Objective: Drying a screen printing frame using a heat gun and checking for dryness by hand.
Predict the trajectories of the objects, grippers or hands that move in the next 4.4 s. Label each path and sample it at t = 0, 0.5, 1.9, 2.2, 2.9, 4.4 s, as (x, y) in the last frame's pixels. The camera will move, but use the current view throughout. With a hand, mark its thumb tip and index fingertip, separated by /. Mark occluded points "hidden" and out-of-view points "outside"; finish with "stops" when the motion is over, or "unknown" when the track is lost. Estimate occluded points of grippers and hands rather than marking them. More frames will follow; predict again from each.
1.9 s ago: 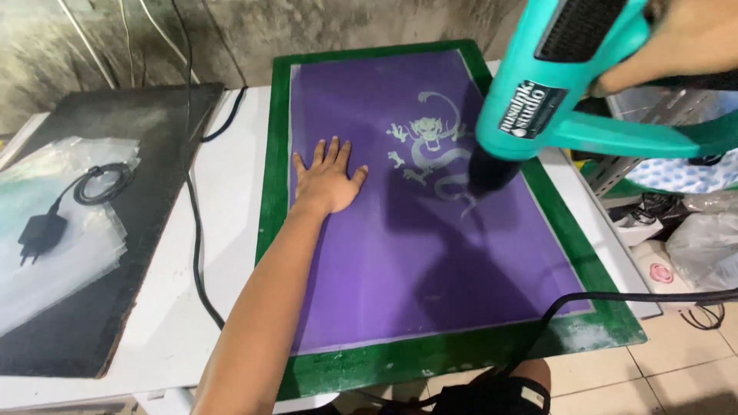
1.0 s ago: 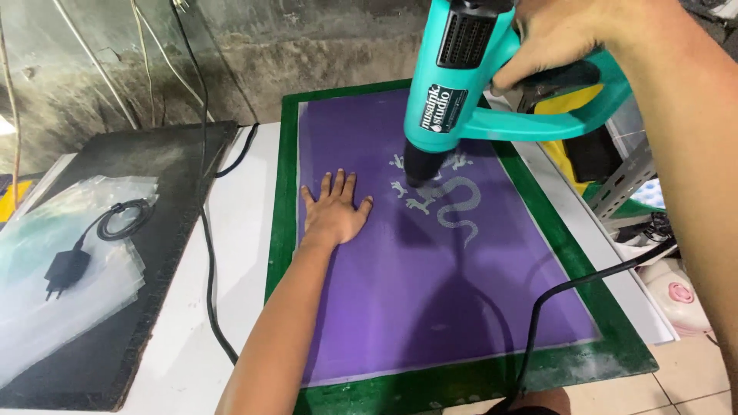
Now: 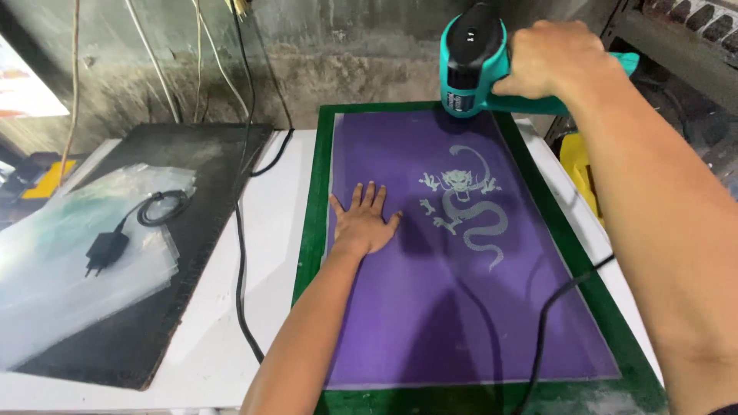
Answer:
teal heat gun with black cord: (479, 75) (531, 77) (512, 197) (456, 232) (261, 260) (131, 238)
left hand: (399, 211)/(382, 187) (403, 223)/(384, 195) (472, 261)/(462, 229) (510, 280)/(466, 235) (303, 272)/(287, 287) (169, 278)/(116, 226)
right hand: (491, 90)/(516, 65) (543, 111)/(585, 74) (481, 189)/(488, 195) (444, 262)/(444, 215) outside/(387, 396) outside/(233, 400)

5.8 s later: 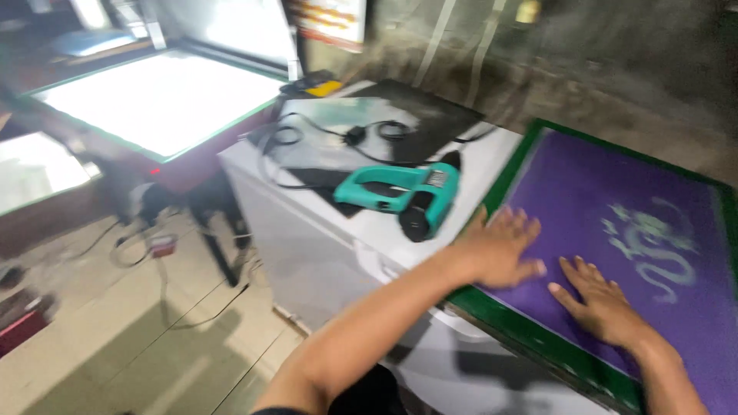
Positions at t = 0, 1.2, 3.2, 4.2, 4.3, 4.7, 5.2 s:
left hand: (546, 265)/(540, 221) (529, 290)/(510, 250) (529, 226)/(511, 202) (673, 295)/(664, 263) (670, 280)/(660, 250) (666, 233)/(645, 210) (634, 197)/(602, 172)
right hand: (552, 288)/(562, 259) (701, 398)/(713, 370) (706, 396)/(725, 376) (700, 405)/(716, 378) (697, 409)/(714, 377) outside/(715, 386) outside/(714, 385)

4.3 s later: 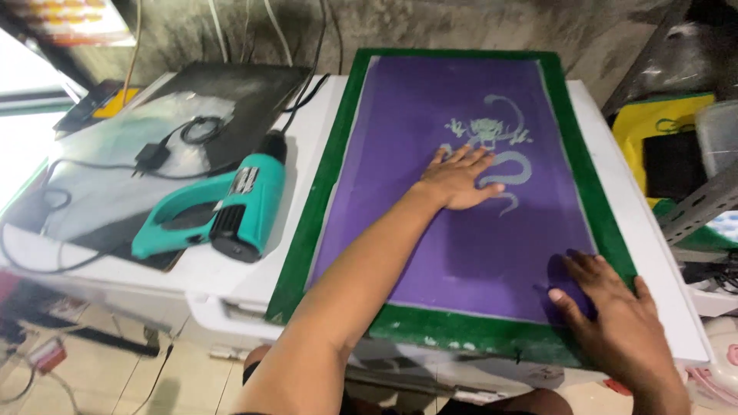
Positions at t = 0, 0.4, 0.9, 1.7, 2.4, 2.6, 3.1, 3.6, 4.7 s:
left hand: (503, 185)/(493, 154) (492, 135)/(474, 115) (460, 107)/(429, 90) (454, 226)/(456, 197) (438, 235)/(437, 203) (434, 238)/(432, 204) (388, 304)/(397, 265) (344, 298)/(336, 257) (345, 338)/(345, 284)
right hand: (555, 298)/(563, 258) (559, 306)/(568, 264) (552, 308)/(567, 263) (464, 254)/(456, 217) (488, 175)/(517, 155) (470, 208)/(492, 180) (481, 278)/(462, 249) (547, 289)/(549, 252) (541, 292)/(557, 278)

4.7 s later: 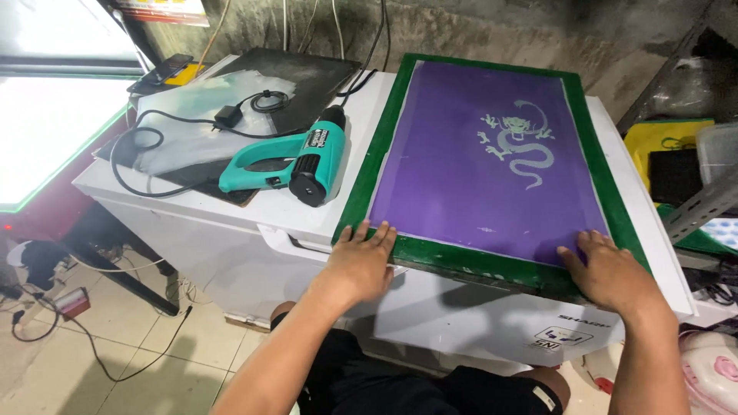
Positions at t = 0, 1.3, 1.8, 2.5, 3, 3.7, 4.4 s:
left hand: (395, 269)/(394, 229) (493, 199)/(488, 178) (502, 195)/(498, 176) (502, 176)/(500, 158) (479, 143)/(472, 130) (505, 160)/(501, 147) (408, 85)/(403, 65)
right hand: (560, 249)/(572, 244) (500, 200)/(501, 184) (489, 195)/(489, 178) (492, 178)/(494, 164) (515, 156)/(520, 142) (510, 140)/(507, 133) (586, 128)/(605, 111)

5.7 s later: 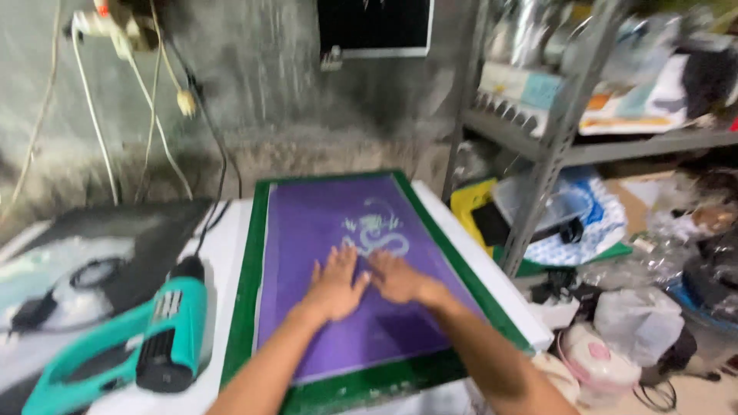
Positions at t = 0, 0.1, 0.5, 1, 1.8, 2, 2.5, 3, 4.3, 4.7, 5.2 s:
left hand: (364, 276)/(348, 252) (371, 287)/(358, 262) (324, 284)/(294, 268) (360, 251)/(339, 218) (337, 147)/(352, 117) (356, 151)/(367, 117) (351, 248)/(335, 227) (316, 286)/(300, 273) (370, 321)/(342, 291) (408, 330)/(398, 298) (299, 310)/(272, 291)
right hand: (371, 280)/(370, 261) (369, 285)/(366, 264) (383, 294)/(398, 275) (359, 277)/(370, 245) (361, 190)/(360, 131) (396, 154)/(396, 113) (350, 292)/(343, 271) (385, 281)/(392, 260) (420, 281)/(441, 252) stops

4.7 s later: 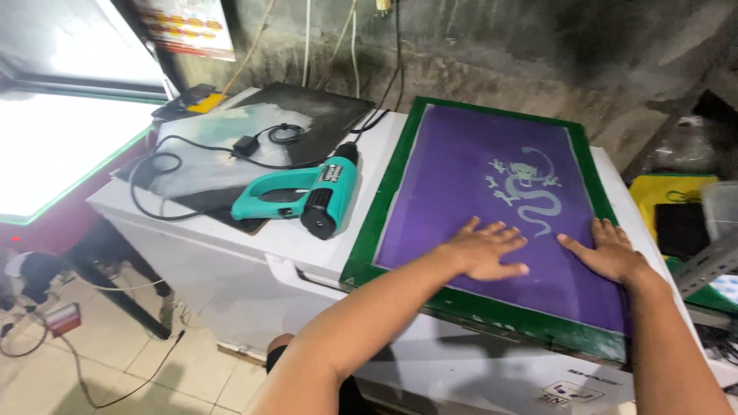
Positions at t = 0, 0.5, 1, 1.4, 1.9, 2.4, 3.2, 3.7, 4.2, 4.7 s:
left hand: (527, 266)/(526, 237) (426, 207)/(407, 185) (510, 291)/(497, 246) (410, 243)/(405, 207) (469, 335)/(461, 268) (443, 321)/(448, 283) (439, 317)/(438, 287) (438, 317)/(437, 289) (460, 327)/(464, 280) (472, 334)/(481, 282)
right hand: (558, 234)/(596, 218) (561, 235)/(599, 218) (506, 259)/(514, 230) (603, 287)/(631, 271) (468, 348)/(486, 280) (468, 331)/(472, 287) (464, 321)/(471, 297) (482, 330)/(497, 304) (480, 326)/(490, 302) (479, 331)/(489, 306)

